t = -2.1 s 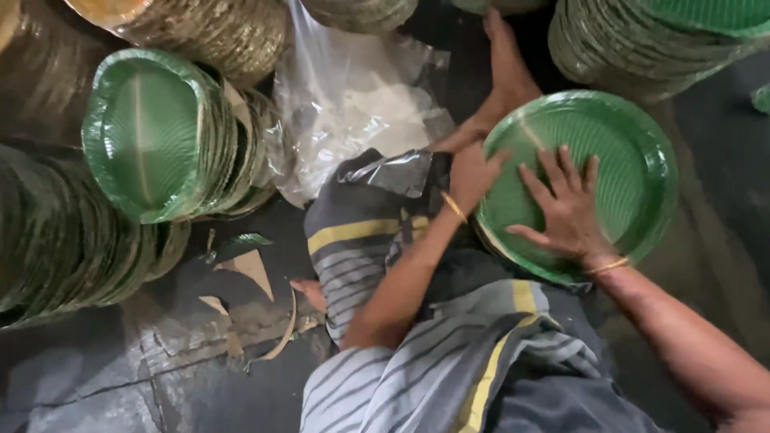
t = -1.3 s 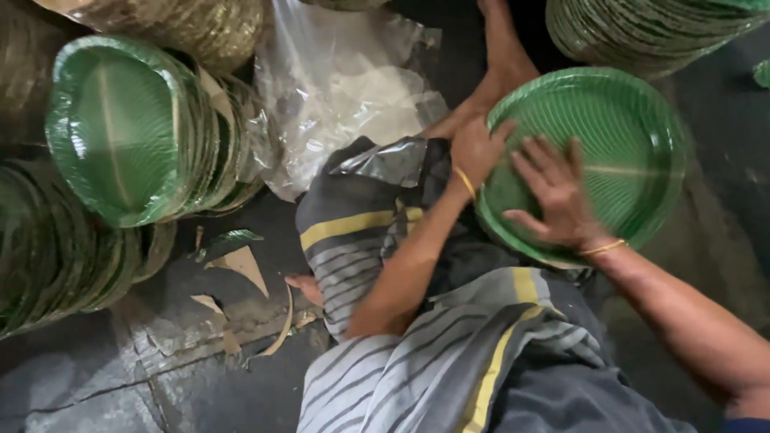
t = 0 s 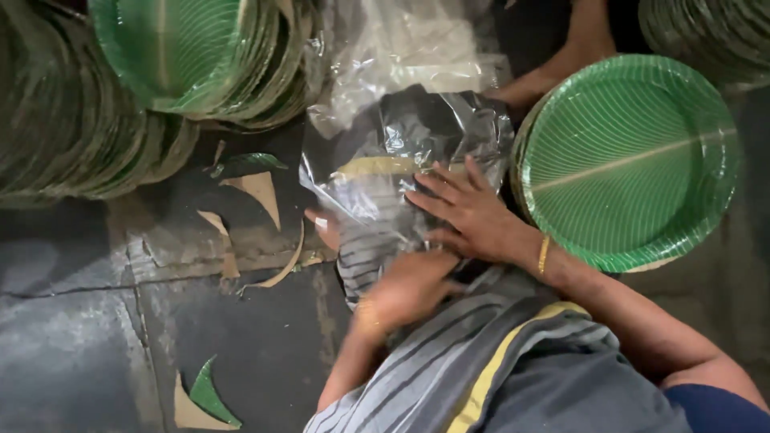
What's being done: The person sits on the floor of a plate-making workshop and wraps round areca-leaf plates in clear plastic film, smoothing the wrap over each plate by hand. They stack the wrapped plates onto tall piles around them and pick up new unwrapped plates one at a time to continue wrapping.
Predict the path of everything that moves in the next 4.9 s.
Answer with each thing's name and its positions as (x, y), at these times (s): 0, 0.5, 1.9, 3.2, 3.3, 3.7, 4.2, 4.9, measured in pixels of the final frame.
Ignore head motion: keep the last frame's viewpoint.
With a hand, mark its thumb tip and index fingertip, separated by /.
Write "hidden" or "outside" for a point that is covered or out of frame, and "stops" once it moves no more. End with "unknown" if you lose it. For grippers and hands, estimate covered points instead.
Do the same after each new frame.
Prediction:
clear plastic bag: (403, 168) (403, 159) (520, 175) outside (665, 7) (667, 50) (660, 50) (624, 155)
left hand: (457, 287)/(453, 269) (314, 170)/(321, 175) (510, 86)/(513, 90) (559, 32)/outside (528, 17)/(518, 11) (484, 102)/(503, 84) (501, 106)/(495, 111) (469, 243)/(455, 230)
right hand: (432, 237)/(410, 193) (441, 239)/(394, 227) (573, 156)/(732, 35) (762, 93)/outside (727, 98)/(728, 104) (654, 156)/(661, 140) (681, 158)/(687, 117) (636, 235)/(654, 231)

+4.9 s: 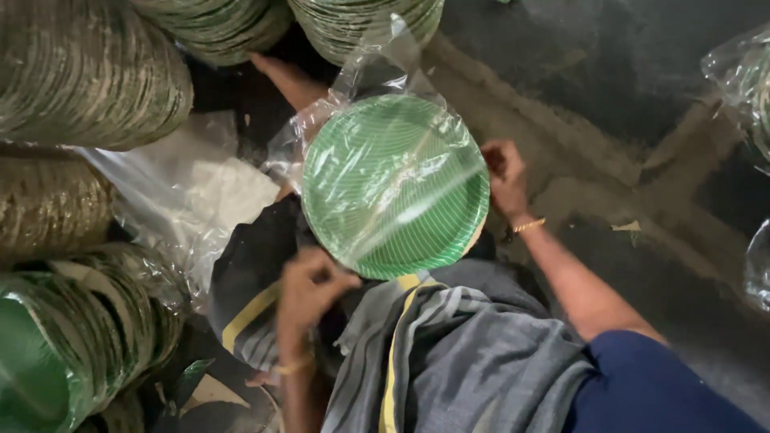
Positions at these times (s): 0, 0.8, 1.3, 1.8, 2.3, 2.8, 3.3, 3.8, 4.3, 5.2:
stack of green leaf plates: (396, 186) (391, 119) (365, 133) (340, 161) (383, 170) (460, 100) outside outside stops
clear plastic bag: (373, 150) (412, 138) (369, 143) (350, 166) (379, 154) (464, 96) outside outside stops
small bunch of green leaf plates: hidden hidden hidden hidden hidden hidden hidden outside outside (359, 206)
left hand: (355, 282)/(338, 282) (299, 212)/(297, 211) (326, 238)/(321, 232) (306, 233)/(315, 223) (329, 245)/(296, 209) (371, 243)/(369, 220) (365, 205)/(364, 196) (375, 20)/(374, 5) (374, 0)/outside (428, 238)/(427, 233)
right hand: (474, 168)/(479, 157) (526, 119)/(523, 117) (426, 137)/(424, 124) (389, 101)/(383, 138) (443, 181)/(432, 158) (513, 144)/(503, 139) outside (460, 189)/(460, 189) (470, 193)/(455, 167) (393, 215)/(376, 153)

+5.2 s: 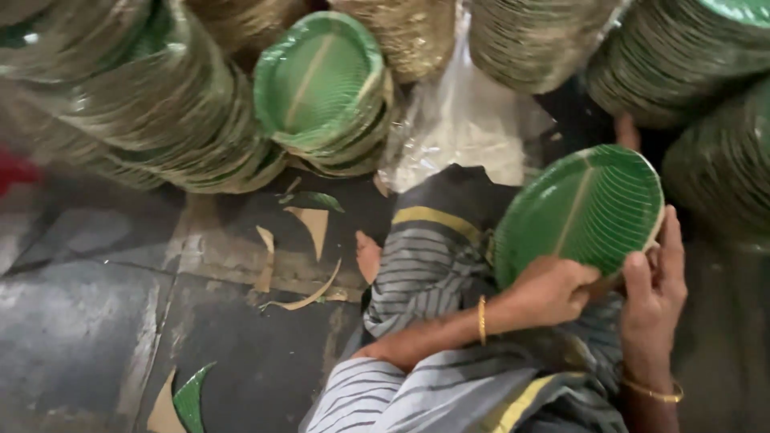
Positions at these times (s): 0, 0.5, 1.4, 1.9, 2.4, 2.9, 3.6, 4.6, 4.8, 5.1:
small bunch of green leaf plates: (580, 223) (555, 206) (548, 208) (560, 211) (574, 271) (584, 264) (633, 248) (623, 215) (612, 207) (579, 242)
green leaf plate: (318, 78) (318, 78) (318, 78) (318, 78) (318, 78) (305, 87) (570, 131) (597, 219) (584, 216) (475, 190)
left hand: (587, 295)/(587, 292) (564, 266)/(567, 270) (544, 277)/(550, 270) (550, 262)/(568, 250) (467, 239)/(487, 221) (337, 126)/(333, 119) (522, 222)/(535, 206) (556, 283)/(563, 284) (556, 291)/(572, 285) (418, 211)/(424, 197)
right hand: (629, 251)/(663, 206) (568, 243)/(615, 175) (535, 301)/(607, 187) (563, 276)/(630, 197) (726, 373)/(768, 314) (636, 321)/(641, 286) (667, 285)/(678, 267) (609, 281)/(632, 228) (574, 291)/(634, 229) (631, 295)/(669, 245)

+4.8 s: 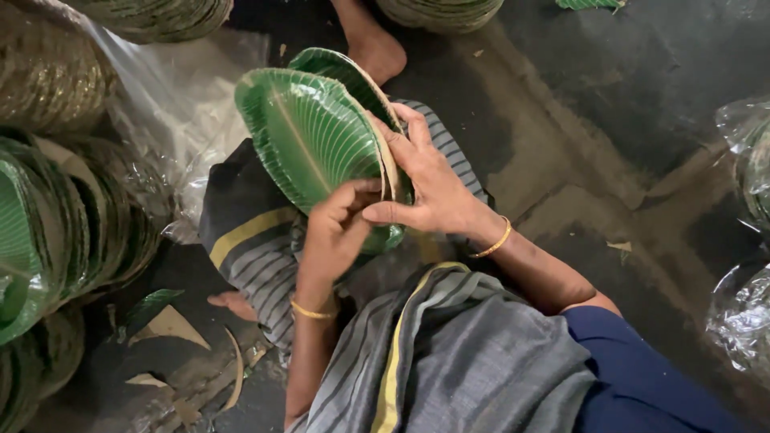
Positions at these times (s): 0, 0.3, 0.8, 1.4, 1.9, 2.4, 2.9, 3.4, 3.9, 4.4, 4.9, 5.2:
small bunch of green leaf plates: (355, 96) (370, 142) (403, 121) (415, 129) (383, 129) (395, 144) (385, 140) (377, 154) (386, 153) (422, 141) (427, 142) (426, 147)
green leaf plate: (315, 142) (241, 174) hidden hidden hidden hidden hidden hidden hidden hidden hidden hidden
left hand: (374, 210)/(382, 194) (203, 243)/(198, 223) (28, 317)/outside (431, 179)/(415, 111) (437, 160)/(412, 101) (442, 179)/(428, 117) (441, 160)/(414, 104) (434, 182)/(423, 124) (443, 173)/(431, 115) (469, 177)/(461, 115) (467, 180)/(460, 123) (465, 186)/(463, 127)
right hand: (365, 216)/(369, 115) (435, 157)/(426, 92) (475, 150)/(474, 105) (483, 114)/(490, 96) (460, 115)/(458, 120) (476, 147)/(468, 156) (457, 150)/(460, 149) (589, 10)/outside (456, 95)/(464, 81) (484, 78)/(488, 76) (454, 79)/(476, 67) (460, 66)/(472, 62)

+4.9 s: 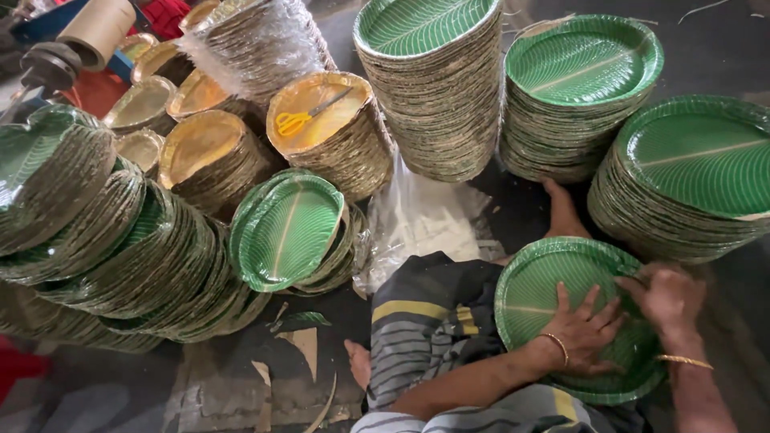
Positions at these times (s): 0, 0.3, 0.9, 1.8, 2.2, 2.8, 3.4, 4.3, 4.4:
small bunch of green leaf plates: (580, 319) (577, 323) (584, 327) (535, 292) (520, 302) (585, 275) (587, 268) hidden hidden
few green leaf plates: (700, 156) (700, 156) (700, 156) (700, 151) (668, 210) (554, 301) (560, 301) hidden hidden
few green leaf plates: hidden hidden hidden hidden (724, 151) (689, 160) (735, 110) (570, 290) (565, 290)
left hand: (614, 371)/(621, 317) (609, 376)/(623, 322) (588, 324)/(558, 267) (610, 199)/(609, 190) (624, 267)/(623, 268) (621, 210)/(625, 203) (690, 151)/(731, 151) (560, 381)/(585, 362) (554, 388)/(573, 369)
right hand: (622, 281)/(648, 280) (631, 274)/(645, 275) (652, 349)/(643, 327) (565, 337)/(577, 311) (593, 337)/(570, 319) (589, 353)/(566, 337) (592, 358)/(569, 342) (597, 353)/(578, 335) (597, 354)/(577, 336)

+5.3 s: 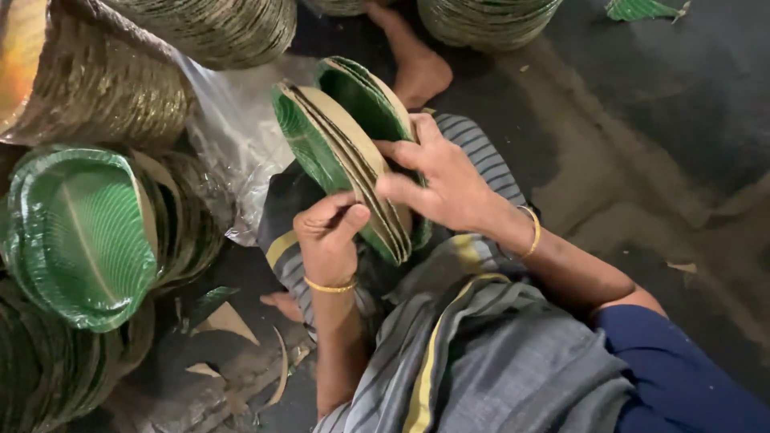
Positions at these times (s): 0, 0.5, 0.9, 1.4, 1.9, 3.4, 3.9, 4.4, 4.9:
small bunch of green leaf plates: (371, 114) (360, 116) (353, 116) (351, 117) (358, 106) (451, 127) (448, 134) (475, 133) (491, 147)
few green leaf plates: (359, 168) (338, 169) (340, 168) (338, 171) (337, 159) hidden hidden hidden hidden
few green leaf plates: (331, 168) (261, 201) (309, 171) (309, 169) (306, 174) (314, 95) (453, 124) (473, 127) (487, 145)
left hand: (364, 208)/(361, 195) (260, 245)/(258, 240) (366, 220)/(359, 214) (360, 224)/(357, 214) (332, 226)/(327, 211) (341, 216)/(318, 198) (392, 137)/(367, 112) (405, 151)/(389, 146) (435, 118)/(420, 117)
right hand: (382, 176)/(371, 140) (367, 234)/(360, 147) (368, 247)/(361, 152) (369, 244)/(356, 156) (379, 186)/(363, 146) (507, 133)/(499, 73) (506, 119)/(518, 74) (439, 156)/(472, 97) (449, 194)/(445, 134)

